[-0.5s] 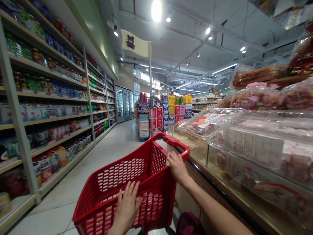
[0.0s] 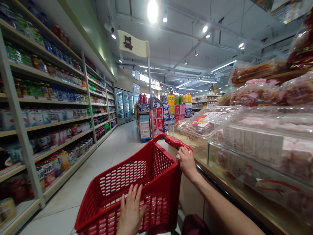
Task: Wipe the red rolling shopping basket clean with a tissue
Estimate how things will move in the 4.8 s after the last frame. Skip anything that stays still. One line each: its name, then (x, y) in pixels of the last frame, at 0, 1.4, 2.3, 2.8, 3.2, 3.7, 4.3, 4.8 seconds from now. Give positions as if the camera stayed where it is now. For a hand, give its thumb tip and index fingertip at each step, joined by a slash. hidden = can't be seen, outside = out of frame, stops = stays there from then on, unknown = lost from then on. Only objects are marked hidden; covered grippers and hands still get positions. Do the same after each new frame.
red rolling shopping basket: (137, 188) (139, 189) (144, 188) (141, 189) stops
crumpled white tissue: (179, 157) (158, 174) (122, 208) (177, 164) (193, 155) (185, 163) (177, 190) (164, 181)
left hand: (140, 204)/(140, 186) (124, 216)/(121, 197) outside/(80, 224) (128, 220)/(131, 196) (131, 216)/(131, 195) (130, 217)/(132, 193) (130, 219)/(132, 195) (118, 222)/(119, 199)
right hand: (178, 160)/(175, 155) (156, 178)/(152, 171) (126, 204)/(120, 197) (180, 168)/(173, 160) (193, 163)/(189, 152) (189, 175)/(184, 164) (178, 197)/(171, 189) (168, 194)/(162, 185)

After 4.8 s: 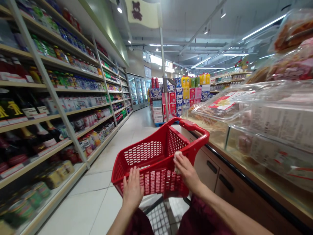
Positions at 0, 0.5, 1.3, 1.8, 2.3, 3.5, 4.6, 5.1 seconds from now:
crumpled white tissue: (177, 159) (152, 166) (120, 183) (148, 182) (155, 172) (187, 164) (189, 140) (183, 146)
left hand: (139, 185)/(139, 170) (130, 192)/(131, 175) (111, 208)/(112, 186) (126, 194)/(129, 174) (140, 187)/(144, 169) (155, 180)/(160, 162) (151, 179)/(156, 163) (151, 180)/(155, 163)
right hand: (181, 171)/(175, 163) (156, 182)/(148, 177) (123, 201)/(117, 195) (147, 193)/(142, 188) (159, 186)/(153, 180) (190, 171)/(184, 162) (194, 144)/(187, 140) (189, 149)/(181, 145)

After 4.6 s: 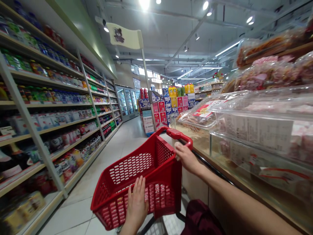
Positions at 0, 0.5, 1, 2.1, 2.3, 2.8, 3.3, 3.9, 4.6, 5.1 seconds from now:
red rolling shopping basket: (140, 180) (143, 180) (144, 181) (143, 179) (144, 179) (142, 177) (146, 172) (136, 170) (139, 164) (141, 162)
crumpled white tissue: (177, 150) (172, 157) (173, 157) (166, 164) (166, 163) (155, 175) (144, 174) (125, 184) (127, 172) (112, 178)
left hand: (141, 200)/(145, 179) (140, 201)/(145, 180) (142, 202)/(146, 181) (144, 204)/(147, 180) (144, 203)/(148, 181) (153, 181)/(151, 167) (145, 176)/(147, 171) (124, 181)/(128, 174) (119, 184)/(126, 173) (109, 190)/(114, 177)
right hand: (182, 153)/(176, 149) (178, 159)/(170, 156) (176, 158)/(169, 153) (168, 163)/(164, 157) (168, 163)/(163, 158) (157, 182)/(152, 163) (167, 162)/(163, 156) (154, 158)/(153, 154) (153, 156)/(152, 154) (154, 155)/(154, 153)

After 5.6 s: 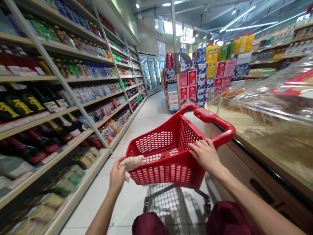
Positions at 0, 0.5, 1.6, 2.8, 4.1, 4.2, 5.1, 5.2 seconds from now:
crumpled white tissue: (131, 164) (144, 161) (146, 157) (148, 156) (172, 153) (167, 151) (157, 153) (173, 155)
left hand: (126, 165)/(127, 157) (141, 168)/(144, 158) (146, 165)/(148, 155) (152, 161)/(154, 151) (172, 161)/(177, 152) (168, 158)/(171, 148) (158, 161)/(162, 151) (166, 162)/(171, 153)
right hand: (191, 149)/(190, 145) (193, 150)/(192, 147) (211, 140)/(210, 134) (205, 143)/(204, 137) (207, 143)/(204, 137) (206, 142)/(204, 137) (211, 143)/(207, 137) (211, 143)/(207, 137)

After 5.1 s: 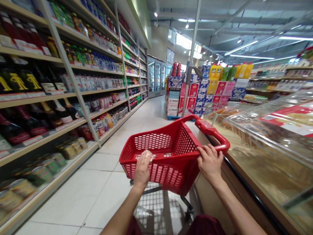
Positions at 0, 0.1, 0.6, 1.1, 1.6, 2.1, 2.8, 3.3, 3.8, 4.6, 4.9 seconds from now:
crumpled white tissue: (149, 156) (164, 160) (148, 158) (144, 157) (146, 156) (154, 157) (169, 154) (180, 152) (191, 153) (188, 152) (193, 149)
left hand: (148, 164)/(154, 154) (156, 167)/(163, 158) (142, 166)/(149, 157) (140, 165)/(146, 155) (145, 164)/(151, 154) (148, 165)/(154, 155) (156, 166)/(156, 155) (159, 168)/(161, 156) (158, 169)/(161, 156) (161, 171)/(164, 156) (162, 172)/(165, 156)
right hand: (201, 155)/(198, 148) (201, 155)/(198, 149) (200, 156)/(198, 149) (201, 157)/(198, 149) (202, 157)/(199, 149) (202, 158)/(199, 149) (167, 158)/(165, 155) (179, 153)/(178, 147) (202, 151)/(193, 146) (198, 153)/(189, 147) (196, 151)/(194, 143)

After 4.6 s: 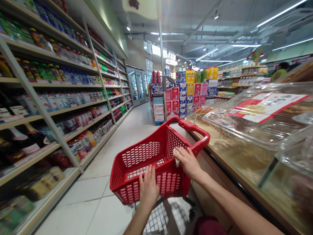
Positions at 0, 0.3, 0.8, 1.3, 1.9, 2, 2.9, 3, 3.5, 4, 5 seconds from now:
red rolling shopping basket: (156, 164) (156, 166) (155, 165) (155, 166) (156, 166) (156, 166) (156, 165) (154, 165) (152, 166) (159, 162) (157, 153)
crumpled white tissue: (177, 156) (181, 152) (201, 135) (187, 149) (177, 158) (191, 146) (182, 151) (180, 150) (168, 160) (174, 171) (153, 181)
left hand: (153, 183)/(154, 166) (154, 184)/(155, 166) (153, 184)/(156, 167) (156, 186)/(156, 168) (153, 186)/(156, 167) (154, 186)/(156, 167) (137, 188)/(139, 176) (136, 190)/(139, 178) (156, 196)/(152, 178) (146, 196)/(152, 184) (142, 194)/(149, 176)
right hand: (185, 155)/(177, 151) (183, 154)/(181, 146) (203, 140)/(198, 136) (193, 151)/(186, 145) (182, 161)/(175, 158) (194, 149)/(188, 144) (188, 155)/(179, 149) (187, 152)/(180, 146) (173, 162)/(165, 158) (180, 175)/(171, 172) (160, 189)/(151, 181)

